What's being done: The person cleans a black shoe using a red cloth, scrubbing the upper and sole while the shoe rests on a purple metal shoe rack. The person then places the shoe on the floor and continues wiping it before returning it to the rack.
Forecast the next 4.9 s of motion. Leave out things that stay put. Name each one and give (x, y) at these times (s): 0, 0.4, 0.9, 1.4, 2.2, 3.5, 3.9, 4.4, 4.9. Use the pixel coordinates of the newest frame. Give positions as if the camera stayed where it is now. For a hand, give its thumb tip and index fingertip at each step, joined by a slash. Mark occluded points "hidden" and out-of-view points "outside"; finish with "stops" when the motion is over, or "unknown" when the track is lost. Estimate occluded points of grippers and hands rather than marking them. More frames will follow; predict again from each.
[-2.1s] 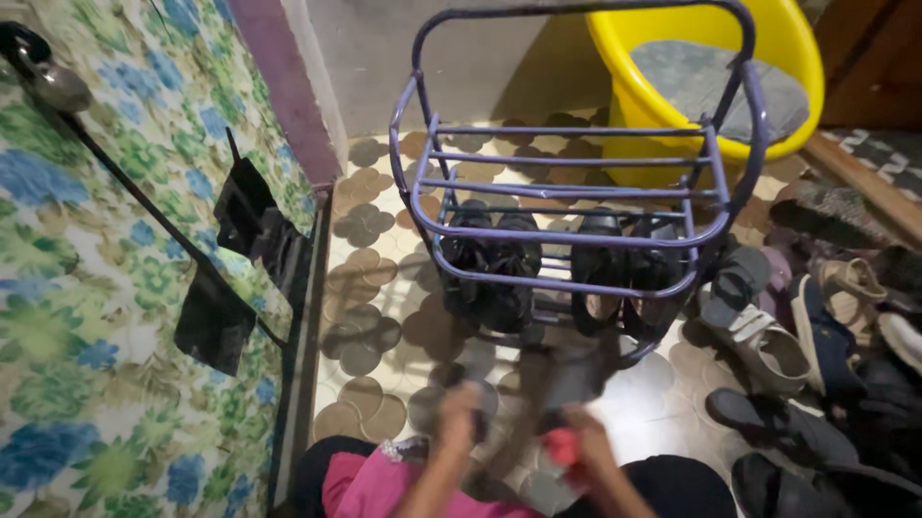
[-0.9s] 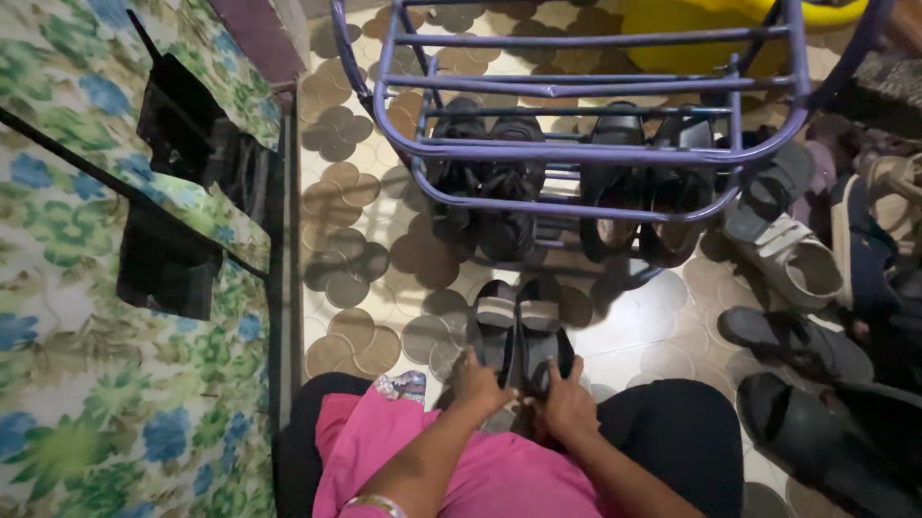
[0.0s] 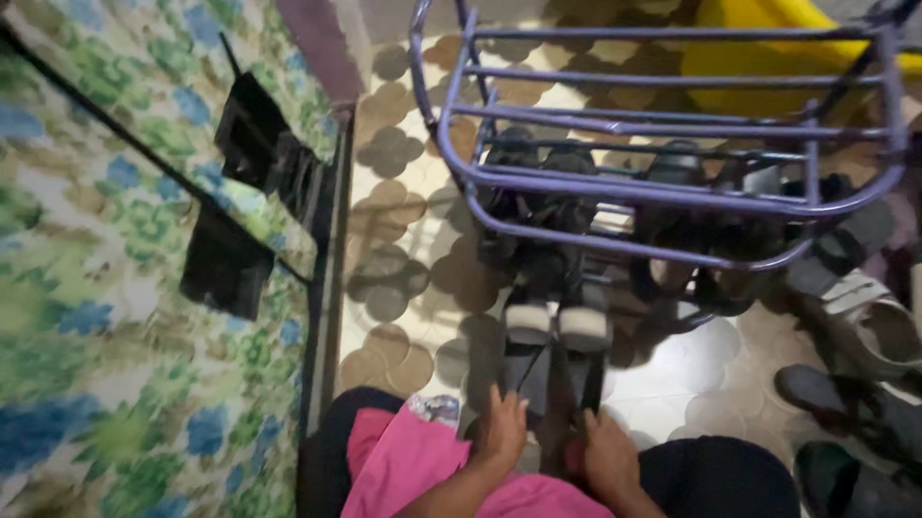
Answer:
red cloth: (572, 458) (587, 467) hidden hidden hidden (583, 362) (583, 360) (579, 314) (594, 305)
black sandal with beige strap: (527, 360) (541, 361) (527, 388) (563, 386) (624, 237) hidden hidden hidden hidden
black sandal with beige strap: (582, 360) (595, 369) (587, 388) (624, 391) (634, 378) (628, 275) (623, 275) (629, 249) (638, 227)
left hand: (526, 404)/(516, 403) (540, 409)/(532, 406) (537, 455)/(509, 434) (549, 428)/(533, 416) (626, 283)/(596, 258) (585, 169)/(568, 164) stops
right hand: (586, 433)/(586, 411) (588, 430)/(590, 409) (576, 445)/(596, 432) (599, 441)/(623, 428) (623, 425)/(650, 411) (591, 351)/(600, 334) (595, 339)/(611, 331) (594, 296)/(609, 275) (601, 287)/(630, 261)

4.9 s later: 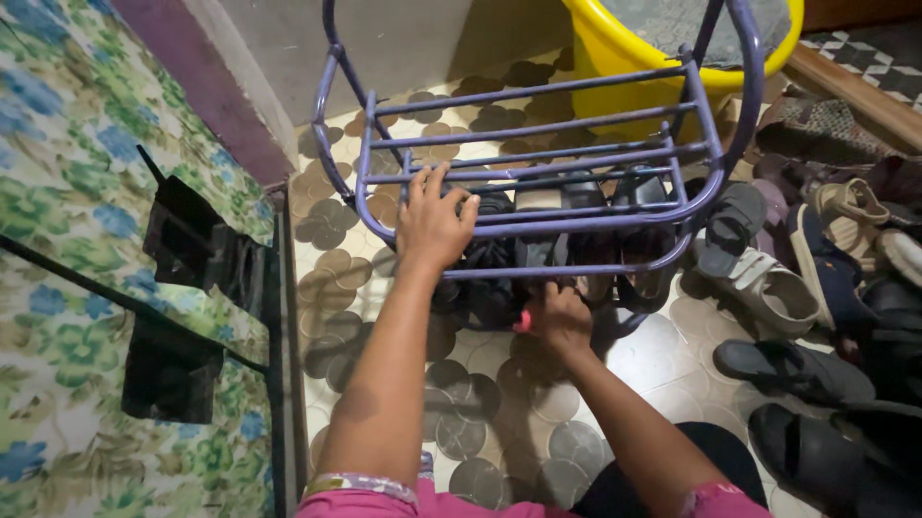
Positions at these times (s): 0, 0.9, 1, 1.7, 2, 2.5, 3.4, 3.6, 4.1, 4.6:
red cloth: (524, 321) (524, 375) (527, 370) (510, 346) (532, 335) (532, 327) (537, 427) (584, 430) hidden hidden
black rubber slide slipper: (828, 463) (828, 463) (828, 463) (828, 463) (828, 463) (828, 463) (828, 463) (828, 463) (828, 463) (913, 512)
left hand: (475, 202)/(465, 199) (474, 204)/(467, 202) (473, 205)/(466, 202) (473, 207)/(465, 204) (474, 206)/(465, 203) (472, 206)/(465, 203) (539, 326)/(541, 303) (580, 399)/(583, 376) (678, 427)/(672, 414) (668, 440)/(672, 433)
right hand: (526, 303)/(545, 273) (524, 345)/(535, 325) (527, 344)/(537, 329) (517, 307)/(548, 273) (526, 330)/(544, 285) (531, 317)/(543, 287) (542, 390)/(548, 385) (581, 393)/(585, 379) (691, 403)/(695, 405) (794, 459)/(822, 470)

